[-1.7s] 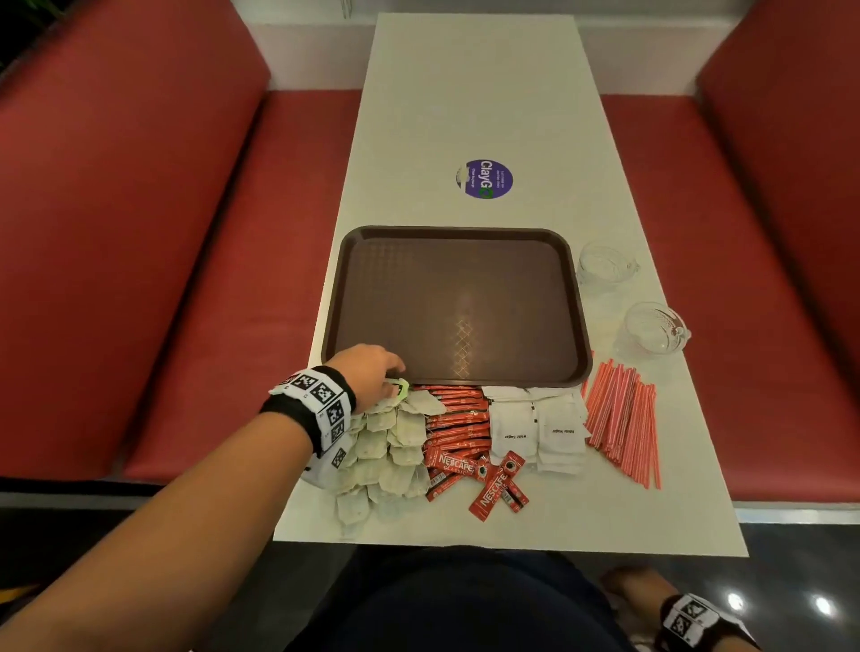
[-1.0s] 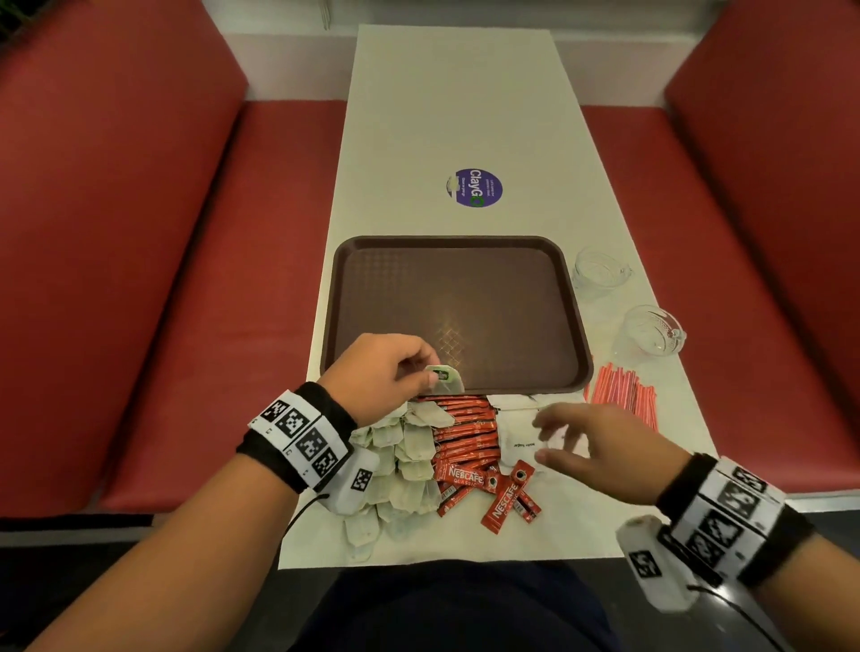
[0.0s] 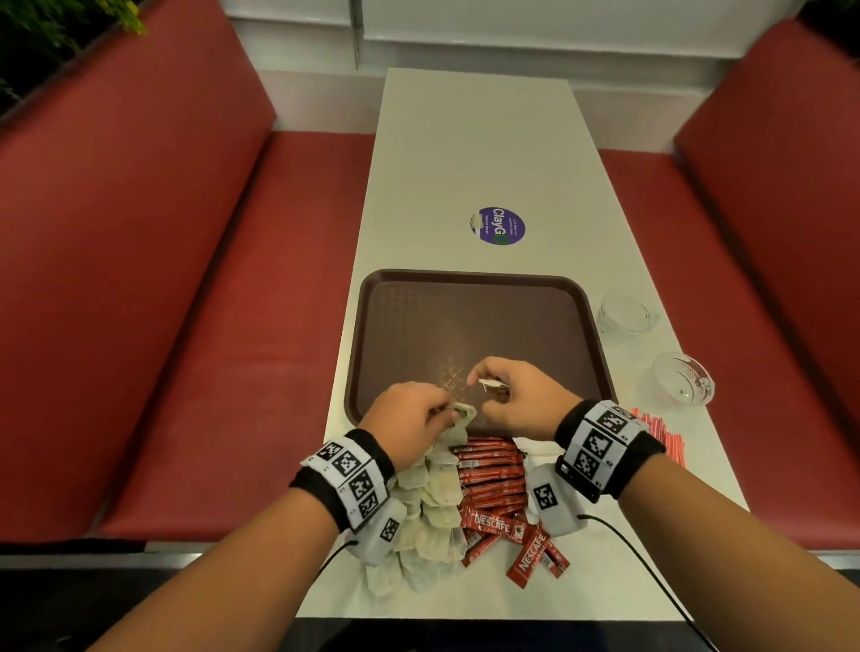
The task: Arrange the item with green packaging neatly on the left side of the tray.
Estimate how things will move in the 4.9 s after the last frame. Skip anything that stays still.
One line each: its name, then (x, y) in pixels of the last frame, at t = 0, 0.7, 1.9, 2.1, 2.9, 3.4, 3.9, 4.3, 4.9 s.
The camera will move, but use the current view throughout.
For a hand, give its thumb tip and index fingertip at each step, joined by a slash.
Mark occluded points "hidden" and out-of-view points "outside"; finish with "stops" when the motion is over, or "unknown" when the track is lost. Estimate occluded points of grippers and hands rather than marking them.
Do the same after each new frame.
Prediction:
green-tagged tea bag: (458, 421) (432, 336) (379, 290) (378, 292) (379, 288) stops
green-tagged tea bag: hidden (442, 311) (450, 407) (451, 410) (438, 354) (421, 331) (375, 302) stops
green-tagged tea bag: (492, 384) (471, 327) hidden hidden (461, 354) (446, 338) stops
left hand: (459, 412)/(453, 416) (434, 339)/(430, 312) (381, 293)/(371, 281) (379, 294)/(365, 278) (427, 298)/(423, 299) (419, 336)/(421, 331) (376, 291)/(375, 284) (385, 288)/(365, 278) (418, 272)/(406, 280)
right hand: (479, 408)/(470, 389) (441, 327)/(443, 330) (442, 429)/(453, 425) (443, 432)/(450, 430) (437, 361)/(436, 360) (413, 344)/(422, 345) (440, 347)/(445, 348) (439, 346)/(443, 348) (430, 338)/(438, 338)

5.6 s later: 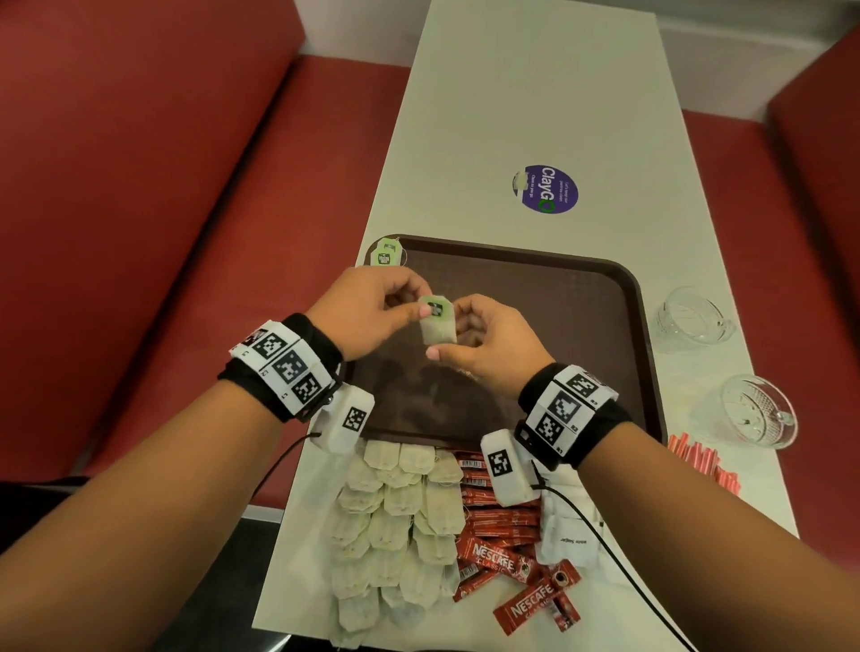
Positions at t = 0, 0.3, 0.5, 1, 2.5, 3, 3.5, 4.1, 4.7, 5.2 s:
green-tagged tea bag: (437, 320) (380, 274) (382, 274) (390, 284) (384, 274) stops
green-tagged tea bag: hidden hidden (418, 455) (418, 455) (418, 455) (430, 431) (418, 355) (386, 290) stops
green-tagged tea bag: (445, 465) (445, 465) (445, 465) (443, 457) (467, 411) (464, 415) (459, 369) (466, 366) (464, 354) (452, 348)
left hand: (428, 310)/(428, 306) (371, 258)/(373, 254) (374, 260)/(376, 256) (406, 265)/(372, 256) (428, 419)/(435, 418) (426, 414)/(429, 416) (409, 355)/(406, 352) (377, 291)/(361, 266) (402, 281)/(376, 259) (446, 349)/(445, 341)
right hand: (426, 354)/(442, 323) (441, 458)/(440, 423) (450, 500)/(441, 462) (449, 458)/(450, 457) (433, 446)/(435, 420) (433, 449)/(437, 430) (429, 378)/(431, 369) (453, 370)/(465, 372) (449, 358)/(455, 360) (429, 351)/(442, 352)

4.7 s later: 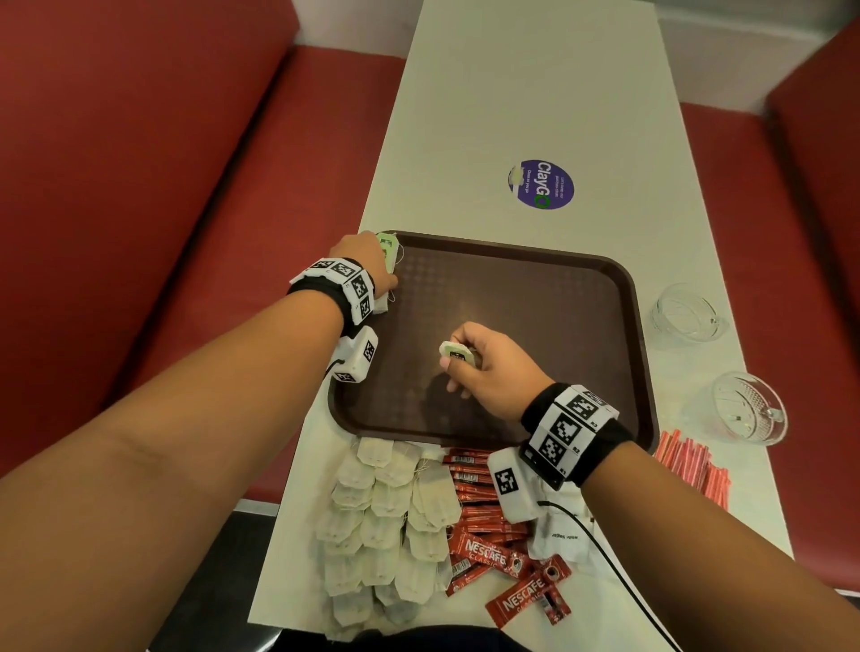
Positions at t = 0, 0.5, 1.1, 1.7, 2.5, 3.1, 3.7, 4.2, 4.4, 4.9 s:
green-tagged tea bag: (457, 352) (444, 347) (384, 298) (372, 298) stops
green-tagged tea bag: hidden hidden hidden hidden (399, 471) (395, 470) (412, 399) (365, 317) stops
green-tagged tea bag: hidden hidden hidden (431, 470) (438, 476) (459, 431) (452, 403) (446, 394) (448, 397) (442, 389)
left hand: (396, 277)/(370, 256) (438, 348)/(437, 340) (381, 290)/(381, 285) (374, 287)/(364, 270) (414, 338)/(401, 337) (399, 477)/(409, 463) (411, 414)/(417, 394) (359, 318)/(352, 307) (365, 313)/(350, 297) (389, 312)/(369, 303)
right hand: (442, 356)/(448, 357) (422, 349)/(435, 351) (421, 409)/(430, 373) (453, 548)/(433, 484) (439, 482)/(444, 476) (455, 438)/(469, 442) (410, 412)/(422, 415) (436, 399)/(447, 396) (439, 401)/(448, 402) (433, 388)/(439, 391)

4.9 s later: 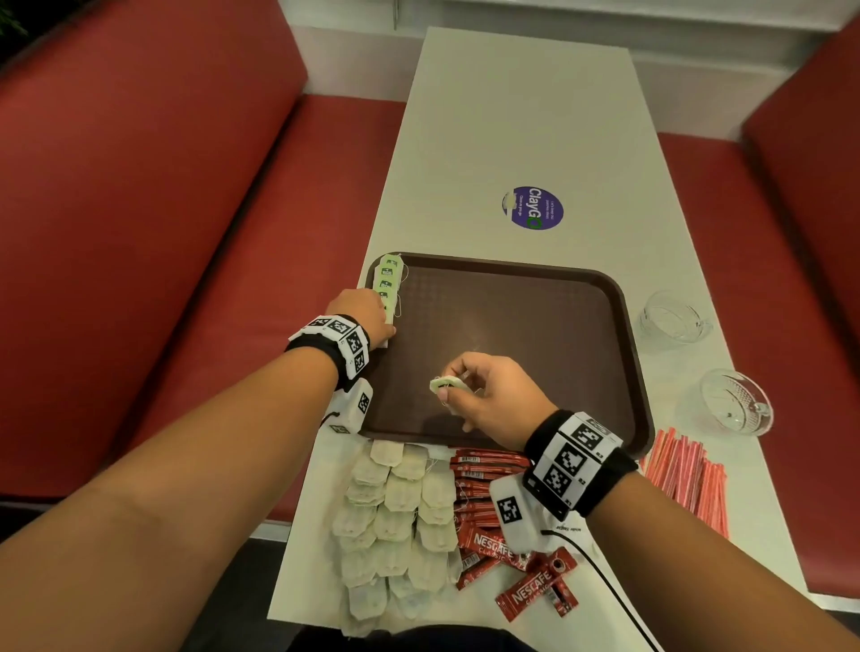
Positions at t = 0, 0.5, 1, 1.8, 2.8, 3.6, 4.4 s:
green-tagged tea bag: (447, 386) (445, 369) (406, 350) (377, 337) stops
green-tagged tea bag: hidden hidden hidden hidden (406, 467) (415, 402) (371, 348)
green-tagged tea bag: (387, 453) (387, 453) (387, 453) (380, 453) (451, 411) (447, 405) (446, 370)
left hand: (397, 325)/(377, 318) (443, 375)/(437, 367) (397, 346)/(402, 340) (384, 320)/(371, 300) (408, 489)/(420, 459) (424, 400)/(426, 392) (365, 346)/(359, 329)
right hand: (439, 388)/(444, 389) (428, 370)/(440, 376) (407, 414)/(411, 377) (390, 448)/(379, 453) (447, 430)/(445, 406) (426, 412)/(436, 418) (443, 372)/(446, 376)

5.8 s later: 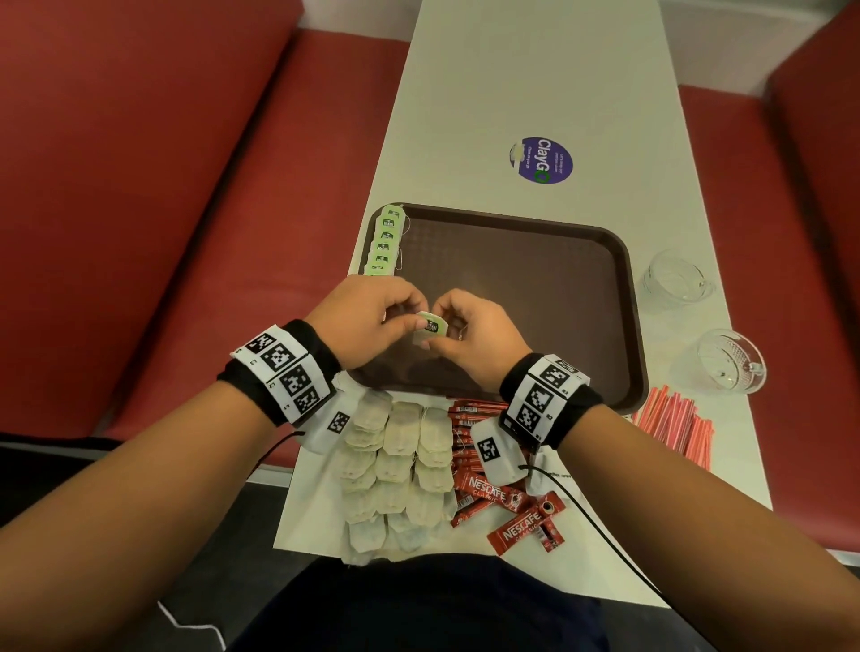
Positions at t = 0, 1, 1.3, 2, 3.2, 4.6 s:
green-tagged tea bag: (430, 327) (375, 315) (374, 323) (371, 316) stops
green-tagged tea bag: hidden (403, 428) (403, 428) (403, 426) (369, 335) hidden
green-tagged tea bag: (435, 429) (435, 429) (435, 425) (452, 389) (459, 347) (435, 361)
left hand: (422, 321)/(422, 316) (384, 290)/(361, 281) (393, 306)/(368, 295) (409, 454)/(407, 431) (369, 324)/(371, 316) (434, 348)/(433, 344)
right hand: (421, 341)/(434, 325) (437, 456)/(422, 422) (441, 433)/(428, 425) (452, 394)/(464, 393) (449, 346)/(453, 350) (426, 350)/(437, 361)

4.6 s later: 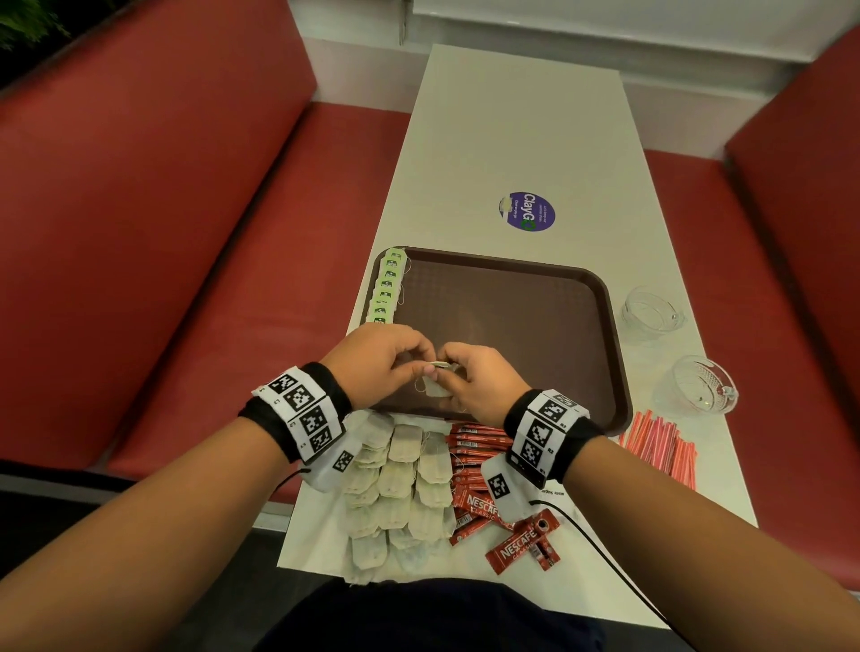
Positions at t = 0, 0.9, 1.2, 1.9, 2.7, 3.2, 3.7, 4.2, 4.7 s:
green-tagged tea bag: (435, 376) (372, 364) (369, 371) (369, 371) (369, 371) (369, 371) (369, 371) (369, 371) hidden
green-tagged tea bag: hidden (433, 461) (439, 455) (456, 411) (448, 398) (439, 391) (437, 355) (429, 366) (441, 370)
green-tagged tea bag: hidden (405, 443) (405, 443) (405, 443) (416, 407) (408, 369) (392, 364) (382, 359) (373, 374)
green-tagged tea bag: hidden hidden hidden hidden hidden (415, 397) (425, 356) (423, 366) (430, 370)
left hand: (434, 368)/(433, 365) (364, 345)/(364, 348) (367, 338)/(365, 336) (419, 403)/(407, 394) (415, 402)/(413, 403) (399, 359)/(403, 360) (388, 353)/(396, 352) (377, 345)/(380, 348) (377, 356)/(368, 343)
right hand: (427, 371)/(436, 381) (440, 483)/(428, 456) (445, 465)/(442, 461) (451, 419)/(468, 425) (426, 429)/(424, 411) (417, 400)/(411, 377) (421, 369)/(423, 363) (412, 373)/(411, 360) (431, 375)/(433, 379)

